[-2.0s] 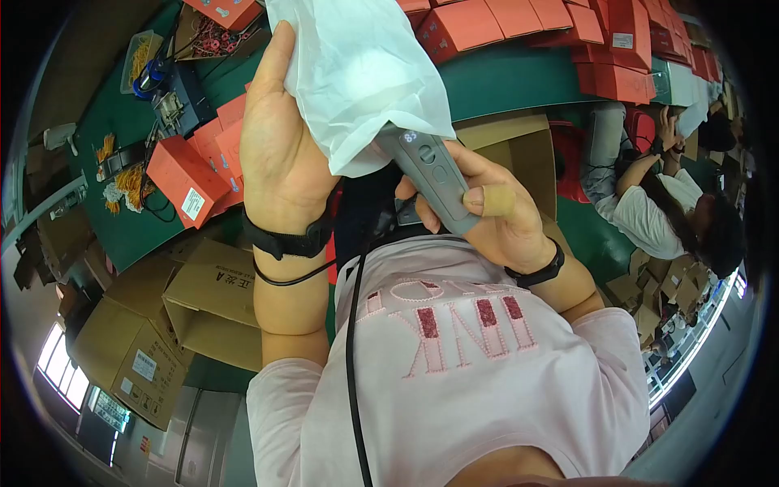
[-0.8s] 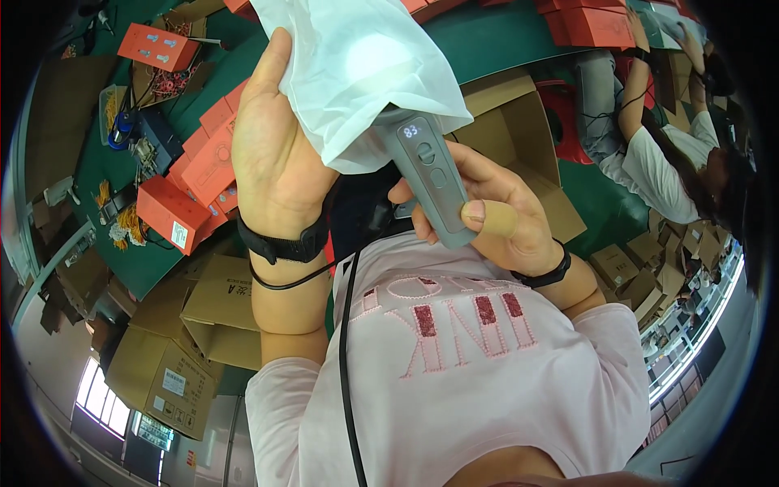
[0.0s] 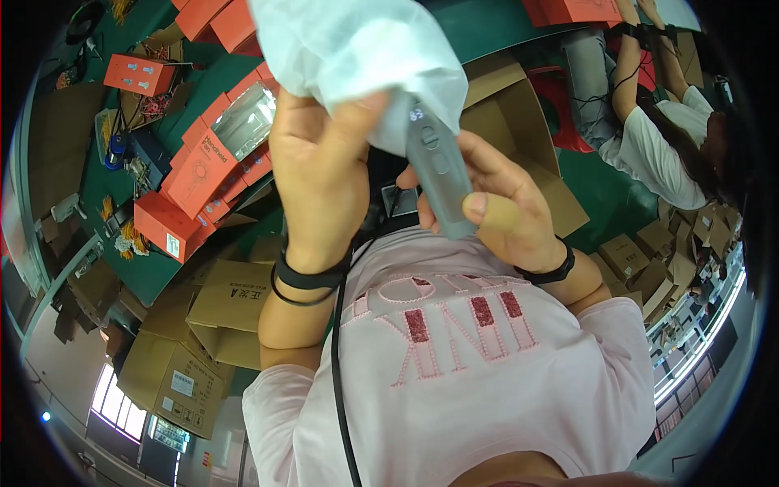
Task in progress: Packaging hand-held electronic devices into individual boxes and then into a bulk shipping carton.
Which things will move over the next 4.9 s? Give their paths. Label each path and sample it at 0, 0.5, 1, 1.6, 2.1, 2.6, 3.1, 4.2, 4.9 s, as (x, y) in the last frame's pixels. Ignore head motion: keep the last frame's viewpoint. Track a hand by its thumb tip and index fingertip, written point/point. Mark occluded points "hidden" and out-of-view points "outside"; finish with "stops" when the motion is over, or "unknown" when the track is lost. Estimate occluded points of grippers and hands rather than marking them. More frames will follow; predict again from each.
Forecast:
gray handheld fan: (426, 134) (436, 147) (432, 136) (549, 109) (562, 122) (548, 109) (541, 109) (541, 104) (542, 112)
white protective bag: (363, 58) (399, 68) (397, 53) (550, 45) (573, 66) (552, 55) (542, 57) (527, 56) (495, 28)
left hand: (373, 93)/(344, 39) (317, 76)/(354, 40) (319, 47)/(379, 35) (544, 30)/(539, 36) (573, 52)/(564, 55) (551, 46)/(544, 50) (542, 48)/(533, 51) (542, 69)/(523, 48) (511, 82)/(497, 42)
right hand: (464, 200)/(423, 135) (484, 220)/(442, 134) (494, 219)/(444, 127) (577, 160)/(551, 110) (569, 156)/(551, 125) (560, 142)/(537, 122) (555, 142)/(530, 123) (539, 130)/(573, 105) (531, 123)/(561, 95)

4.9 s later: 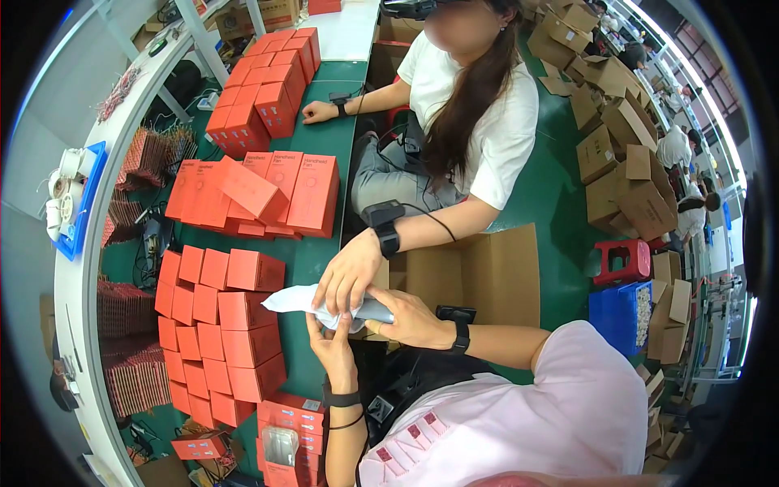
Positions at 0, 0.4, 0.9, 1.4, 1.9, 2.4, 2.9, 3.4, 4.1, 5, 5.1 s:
white protective bag: (304, 301) (313, 301) (383, 80) hidden hidden hidden hidden hidden hidden hidden hidden
red fan box: (280, 474) (280, 474) (280, 474) (280, 474) (285, 473) outside outside outside outside (221, 482) (219, 474)
clear plastic tray: (280, 444) (280, 444) (280, 444) (280, 444) (273, 445) (235, 479) outside outside outside hidden hidden
left hand: (344, 314)/(317, 300) (345, 322)/(318, 314) (371, 341)/(359, 326) (334, 436)/(322, 429) (292, 484)/(291, 483) outside outside/(281, 477) outside outside outside outside
right hand: (372, 325)/(364, 286) (365, 325)/(367, 297) (367, 179)/(373, 168) (311, 424)/(272, 396) (280, 445)/(277, 426) (244, 469)/(218, 444) outside/(239, 479) outside outside (180, 471)/(149, 444) (179, 463)/(148, 436)

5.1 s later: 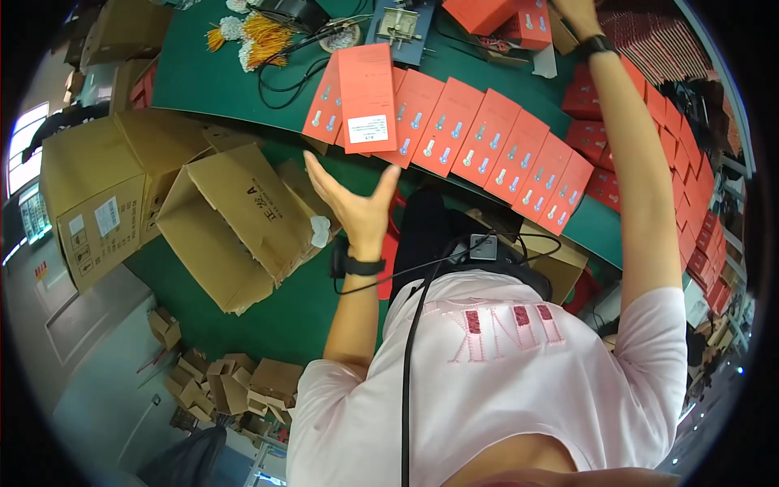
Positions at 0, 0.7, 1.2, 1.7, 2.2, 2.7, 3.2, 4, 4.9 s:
red fan box: (481, 12) outside stops
red fan box: (366, 99) (537, 149) (572, 240) (570, 180) (581, 179) (561, 185) (562, 196) (533, 182) (547, 188)
left hand: (399, 168)/(308, 154) (519, 218)/(491, 121) (561, 193)/(566, 205) (562, 213)/(544, 149) (585, 198)/(596, 140) (553, 212)/(578, 162) (551, 218)/(577, 178) (545, 222)/(579, 193) (526, 212)/(566, 169)
right hand: outside (644, 146)/(656, 110) (565, 264)/(594, 234) (560, 184)/(607, 149) (593, 181)/(611, 160) (578, 186)/(577, 158) (573, 197)/(573, 171) (560, 215)/(566, 181) (551, 221)/(549, 194)

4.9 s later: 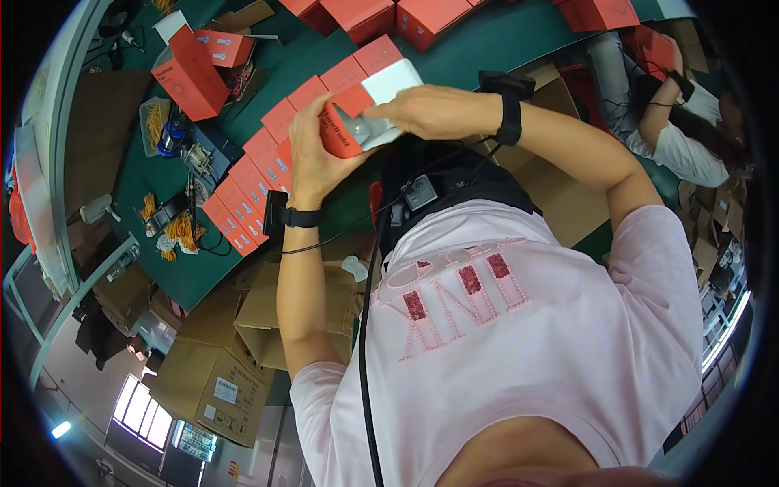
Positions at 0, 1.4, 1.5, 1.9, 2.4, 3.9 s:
red fan box: (351, 122) (261, 181) (261, 176) (242, 188) stops
clear plastic tray: (365, 127) (332, 117) (329, 115) (313, 102) (333, 80) (333, 80)
gray handheld fan: hidden hidden hidden (251, 139) (326, 129) (354, 130)
white protective bag: hidden hidden hidden (244, 140) (324, 129) (302, 134)
left hand: (371, 150)/(333, 95) (349, 134)/(315, 96) (342, 130)/(315, 97) (270, 127)/(207, 131) (249, 128)/(274, 100) (264, 139)/(276, 106)
right hand: (400, 126)/(370, 113) (331, 112)/(329, 101) (321, 137)/(312, 125) (298, 106)/(295, 70) (389, 100)/(383, 85) (388, 134)/(374, 144)

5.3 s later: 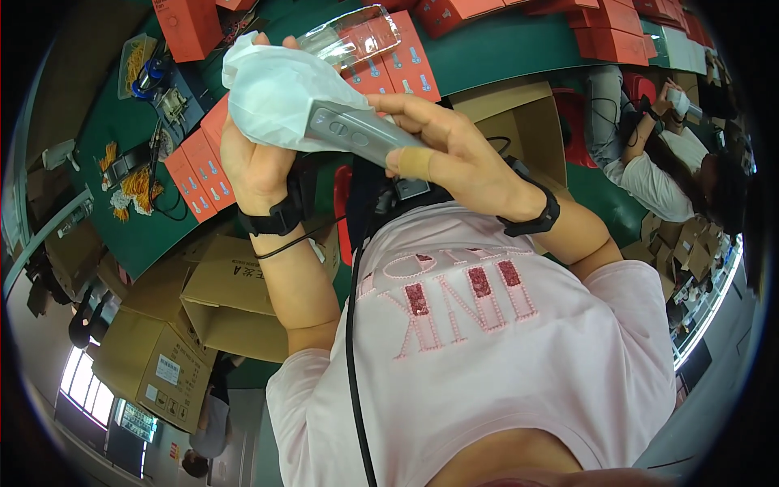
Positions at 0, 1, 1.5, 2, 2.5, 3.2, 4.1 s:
gray handheld fan: (331, 124) (376, 143) (371, 143) (375, 145) (392, 131) (483, 127) hidden
white protective bag: (280, 95) (295, 89) (289, 87) (294, 91) (309, 81) (415, 64) (540, 62)
left hand: (234, 82)/(248, 40) (242, 43)/(254, 0) (235, 66)/(256, 36) (232, 49)/(230, 4) (247, 43)/(282, 0) (338, 8)/outside (539, 62)/(529, 51)
right hand: (391, 160)/(361, 109) (434, 211)/(392, 127) (430, 213)/(390, 128) (431, 211)/(395, 125) (449, 207)/(409, 123) (514, 185)/(494, 116) (547, 116)/(571, 90)

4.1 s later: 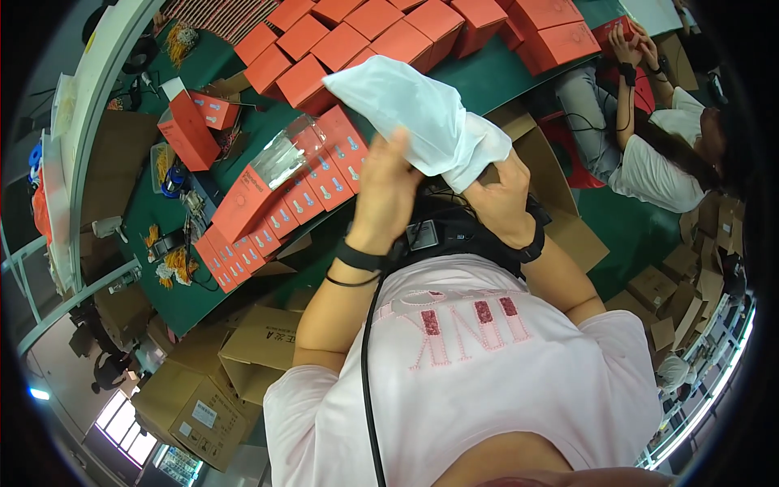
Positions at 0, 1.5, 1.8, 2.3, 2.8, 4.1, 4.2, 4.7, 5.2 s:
gray handheld fan: hidden (543, 142) (559, 131) (562, 130) (549, 127) (549, 136) (551, 142) (574, 115) hidden
white protective bag: (420, 119) (403, 101) (367, 112) (363, 108) (358, 114) (405, 90) (427, 84) (561, 81) (642, 71)
left hand: (399, 126)/(414, 111) (370, 88)/(383, 77) (362, 109)/(350, 96) (355, 95)/(350, 86) (329, 94)/(348, 87) (374, 73)/(381, 60) (384, 58)/(402, 47) (572, 92)/(567, 88) (628, 121)/(619, 109)
right hand: (452, 166)/(466, 129) (555, 179)/(538, 162) (568, 165)/(553, 149) (571, 161)/(556, 148) (560, 154)/(546, 145) (559, 172)/(569, 144) (562, 176)/(577, 145) (567, 122)/(586, 109) (618, 90)/(635, 94)

